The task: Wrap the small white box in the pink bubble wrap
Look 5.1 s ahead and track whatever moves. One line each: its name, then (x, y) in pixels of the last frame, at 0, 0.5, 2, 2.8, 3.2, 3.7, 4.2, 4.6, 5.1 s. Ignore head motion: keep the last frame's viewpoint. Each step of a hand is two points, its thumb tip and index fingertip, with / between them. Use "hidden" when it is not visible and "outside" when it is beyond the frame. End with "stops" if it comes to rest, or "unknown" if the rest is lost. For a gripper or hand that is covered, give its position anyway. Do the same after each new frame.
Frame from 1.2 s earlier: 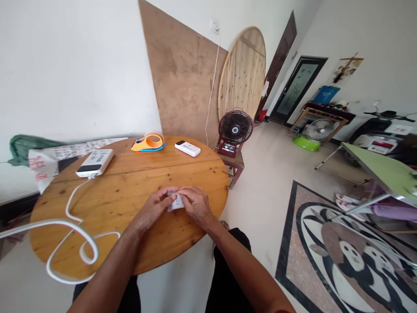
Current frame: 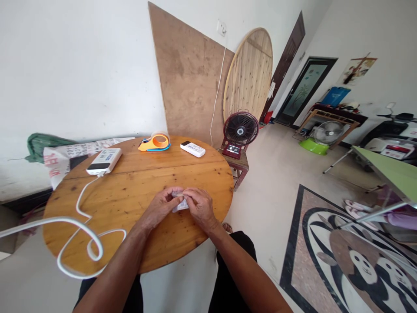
left hand: (184, 198)/(184, 191) (183, 197)/(184, 192) (179, 194)/(183, 189) (176, 190)/(180, 186) (175, 190)/(179, 185) stops
right hand: (186, 196)/(180, 195) (186, 193)/(180, 193) (184, 205)/(180, 200) (188, 199)/(185, 191) (185, 202)/(184, 186) (185, 202)/(181, 193) (186, 202)/(185, 191) (186, 202)/(184, 189) (186, 202)/(182, 193)

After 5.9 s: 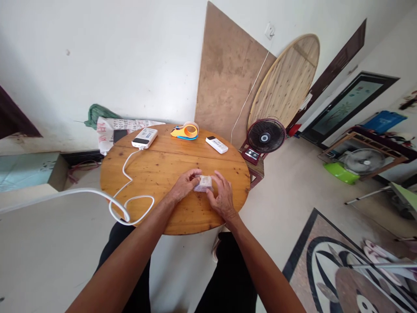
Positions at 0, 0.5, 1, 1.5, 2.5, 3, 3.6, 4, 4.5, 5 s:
left hand: (202, 179)/(202, 172) (196, 174)/(196, 170) (200, 174)/(200, 170) (206, 179)/(204, 171) (199, 176)/(197, 170) (194, 171)/(193, 167) (192, 172)/(193, 168) (190, 163)/(189, 157) (161, 159)/(165, 157) (189, 162)/(193, 160)
right hand: (208, 189)/(210, 177) (211, 187)/(216, 172) (205, 189)/(209, 172) (202, 192)/(206, 173) (200, 194)/(207, 172) (223, 178)/(222, 173) (217, 181)/(218, 176) (214, 180)/(217, 176) (214, 180)/(218, 176) (213, 180)/(216, 172)

